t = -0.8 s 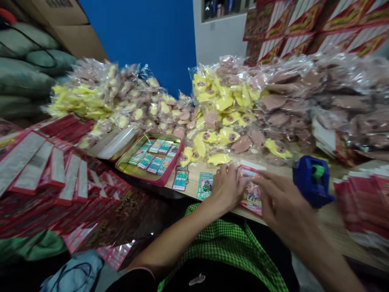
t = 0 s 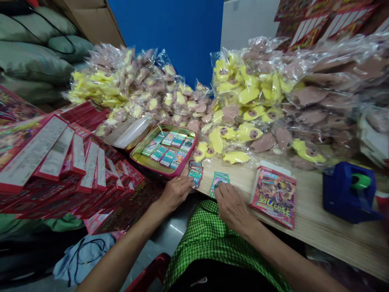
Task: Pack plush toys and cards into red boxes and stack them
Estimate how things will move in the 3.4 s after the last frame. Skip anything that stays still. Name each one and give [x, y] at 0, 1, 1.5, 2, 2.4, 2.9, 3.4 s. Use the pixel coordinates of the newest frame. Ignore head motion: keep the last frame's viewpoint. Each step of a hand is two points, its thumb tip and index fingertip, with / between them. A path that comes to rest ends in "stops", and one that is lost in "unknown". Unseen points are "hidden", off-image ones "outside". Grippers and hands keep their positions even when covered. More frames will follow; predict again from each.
small red printed box: [275, 195] [275, 195] [275, 195] [293, 203] [304, 188] [303, 188] [298, 187]
colorful trading card: [194, 176] [204, 160] [272, 165] [331, 163] hidden hidden hidden
teal trading card: [219, 184] [221, 184] [297, 163] [359, 160] hidden hidden hidden
left hand: [192, 185]/[195, 185] [199, 161]/[194, 161] [269, 165]/[261, 160] [292, 180]/[291, 180] [278, 181]/[296, 173] [278, 179]/[274, 161] [273, 173]/[277, 168]
right hand: [223, 196]/[216, 197] [228, 197]/[220, 197] [302, 163]/[295, 166] [388, 168]/[373, 163] [348, 190]/[329, 176] [346, 197]/[341, 183] [330, 189]/[317, 183]

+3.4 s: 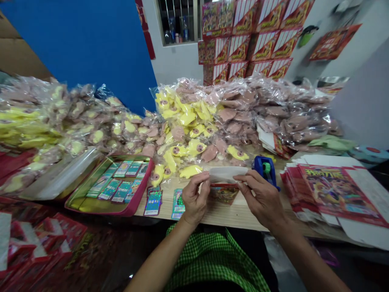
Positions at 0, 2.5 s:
small red printed box: [223, 187] [235, 185]
left hand: [206, 181]/[208, 177] [230, 193]/[235, 191]
right hand: [240, 182]/[233, 181] [271, 195]/[273, 206]

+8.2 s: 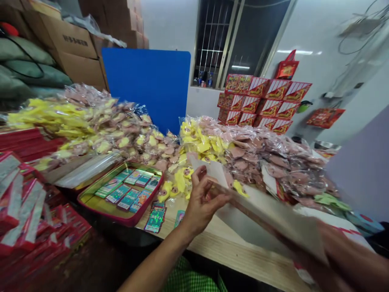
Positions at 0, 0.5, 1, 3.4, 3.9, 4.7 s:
large red and white display carton: [261, 215] [222, 245] [249, 226] [239, 269] [239, 274] [243, 291]
left hand: [230, 197]/[220, 188] [229, 211]/[223, 216] [171, 160]/[169, 161] [212, 260]/[212, 258] [221, 264]/[223, 249] [214, 245]/[216, 254]

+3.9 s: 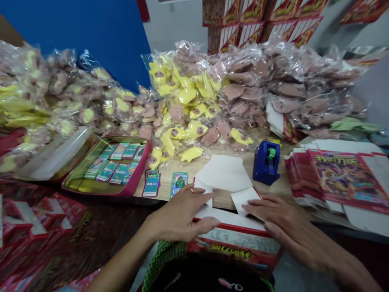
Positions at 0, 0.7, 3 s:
large red and white display carton: [234, 219] [238, 230] hidden
left hand: [214, 217]/[217, 201] [208, 200]/[212, 205] unknown
right hand: [269, 225]/[246, 206] [249, 208]/[232, 193] outside/[25, 204]

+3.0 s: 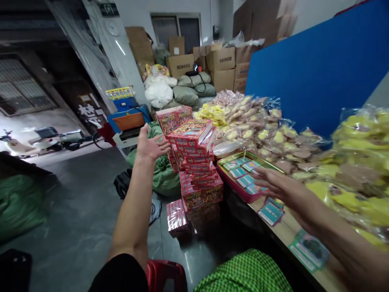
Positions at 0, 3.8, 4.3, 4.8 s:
stack of small red boxes: [199, 169] [202, 164] [219, 168] [223, 174]
left hand: [147, 126]/[163, 134] [194, 158]/[202, 162] [212, 159]/[216, 158] [218, 168]/[220, 169]

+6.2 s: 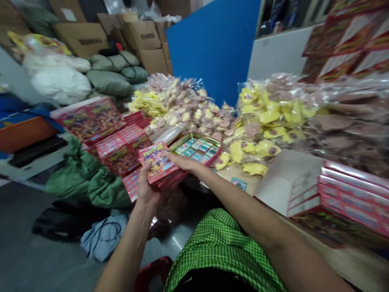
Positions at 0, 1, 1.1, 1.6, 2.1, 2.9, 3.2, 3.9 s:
large red and white display carton: [322, 199] [322, 199] [322, 199] [322, 199] [322, 199] [312, 193] [304, 188] [306, 190]
stack of small red boxes: [162, 165] [171, 163] [196, 163] [283, 160] [294, 173] stops
left hand: [152, 163]/[158, 160] [166, 171]/[167, 164] [187, 173]/[186, 168] [271, 175]/[278, 159] [272, 197]/[269, 150] [269, 204]/[264, 171] [262, 197]/[269, 179] [258, 196]/[265, 180]

